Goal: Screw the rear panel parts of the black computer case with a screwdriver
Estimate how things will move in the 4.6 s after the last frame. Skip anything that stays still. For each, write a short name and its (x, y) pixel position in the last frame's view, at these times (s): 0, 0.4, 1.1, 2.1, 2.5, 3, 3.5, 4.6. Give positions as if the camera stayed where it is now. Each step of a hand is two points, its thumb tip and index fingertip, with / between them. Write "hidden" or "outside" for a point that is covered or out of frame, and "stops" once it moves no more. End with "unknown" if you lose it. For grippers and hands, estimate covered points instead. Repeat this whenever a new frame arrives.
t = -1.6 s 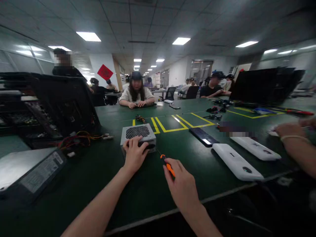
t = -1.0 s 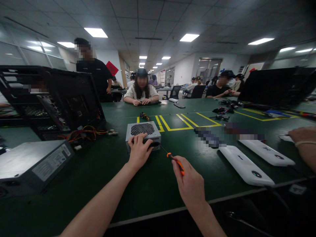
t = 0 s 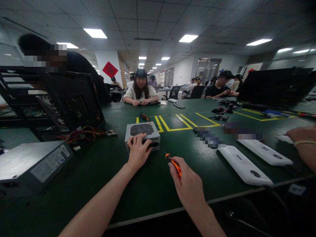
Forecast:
orange and black screwdriver: (173, 163) (175, 159) (169, 163) (170, 162) (170, 164) (169, 168) (176, 157) (173, 163)
right hand: (171, 166)/(171, 160) (174, 163)/(172, 157) (170, 171)/(167, 161) (171, 166)/(169, 162) (171, 169)/(169, 162) (170, 170)/(167, 167) (179, 160)/(178, 153) (175, 167)/(173, 162)

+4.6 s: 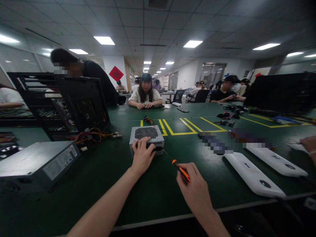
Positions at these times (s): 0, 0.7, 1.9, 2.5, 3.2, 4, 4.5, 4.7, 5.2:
orange and black screwdriver: (179, 168) (175, 168) (176, 167) (171, 174) (173, 171) (174, 171) (173, 173) stops
left hand: (154, 151)/(155, 148) (155, 152)/(155, 146) (159, 150)/(162, 147) (158, 151)/(162, 148) (161, 156)/(163, 152) stops
right hand: (180, 172)/(178, 167) (174, 176)/(173, 165) (177, 172)/(177, 165) (166, 181)/(168, 166) (171, 175)/(172, 166) (172, 177)/(170, 166) (174, 178)/(169, 171) (169, 180)/(167, 172) (171, 180)/(168, 170)

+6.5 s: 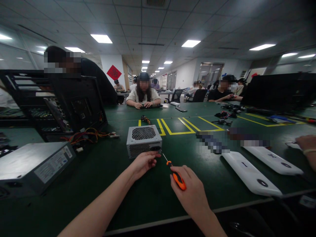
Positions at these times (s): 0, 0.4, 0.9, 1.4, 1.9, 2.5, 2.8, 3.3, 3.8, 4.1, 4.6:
orange and black screwdriver: (173, 171) (173, 171) (172, 173) (171, 173) (171, 173) (170, 172) (169, 173) (167, 172) (162, 172) (162, 173) (158, 175)
right hand: (173, 176)/(171, 171) (172, 177)/(170, 168) (173, 178)/(167, 172) (170, 179)/(166, 171) (169, 179)/(166, 170) (168, 178)/(165, 168) (173, 180)/(166, 170) (168, 179)/(163, 171) (164, 177)/(158, 169) (161, 179)/(157, 172) (156, 178)/(155, 176)

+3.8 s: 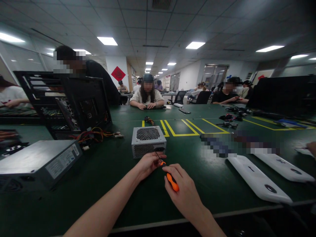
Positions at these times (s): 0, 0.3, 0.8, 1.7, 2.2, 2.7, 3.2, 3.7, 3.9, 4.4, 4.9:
orange and black screwdriver: (167, 173) (167, 174) (163, 175) (164, 174) (165, 172) (164, 174) (164, 175) (165, 175) (166, 174) (178, 165) (169, 133)
left hand: (161, 158)/(164, 153) (160, 158)/(163, 153) (160, 158)/(163, 153) (160, 159)/(163, 153) (160, 159)/(164, 153) (160, 159)/(163, 153) (160, 158)/(163, 153) (160, 158)/(163, 153) (159, 158)/(162, 152) (160, 158)/(163, 153) (139, 145)/(137, 144)
right hand: (169, 178)/(163, 170) (165, 180)/(162, 172) (161, 179)/(160, 177) (158, 179)/(158, 173) (160, 176)/(162, 168) (163, 177)/(161, 172) (168, 182)/(160, 176) (167, 181)/(160, 172) (167, 178)/(161, 170) (176, 169)/(172, 161) (165, 129)/(164, 128)

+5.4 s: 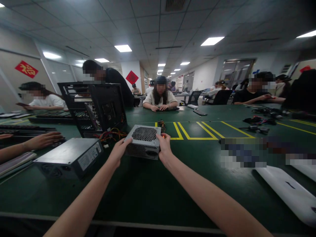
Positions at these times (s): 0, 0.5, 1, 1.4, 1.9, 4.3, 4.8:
orange and black screwdriver: (162, 137) (136, 139) (133, 143) (129, 145) (128, 149) hidden hidden
grey power supply with honeycomb fan grille: (144, 141) (113, 142) (110, 145) (106, 148) (104, 154) (113, 153) (113, 153)
black computer case: (95, 110) (95, 110) (95, 110) (95, 110) (95, 110) (130, 107) (129, 108)
left hand: (132, 139)/(133, 138) (100, 151)/(102, 143) (95, 160)/(91, 149) (114, 167)/(113, 165) (111, 171)/(106, 176) unknown
right hand: (158, 133)/(160, 133) (125, 141)/(134, 138) (122, 144)/(131, 141) (116, 146)/(127, 142) (117, 148)/(126, 147) (141, 107)/(140, 107) (141, 107)/(140, 107)

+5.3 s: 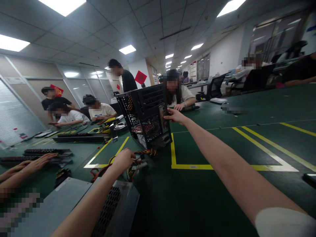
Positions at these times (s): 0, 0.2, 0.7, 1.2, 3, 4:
orange and black screwdriver: hidden hidden hidden (279, 167) hidden outside
grey power supply with honeycomb fan grille: (115, 207) (115, 207) (115, 207) (115, 207) hidden (92, 167)
black computer case: (145, 118) (157, 118) (178, 125) (204, 148) (210, 136) (210, 136)
bundle of colored power cables: (129, 165) (130, 160) (122, 165) (111, 172) (109, 164) (93, 183)
left hand: (130, 160)/(135, 159) (127, 159)/(128, 159) unknown
right hand: (165, 114)/(164, 113) (176, 117)/(175, 113) (201, 131)/(199, 119) (249, 171)/(239, 149) unknown

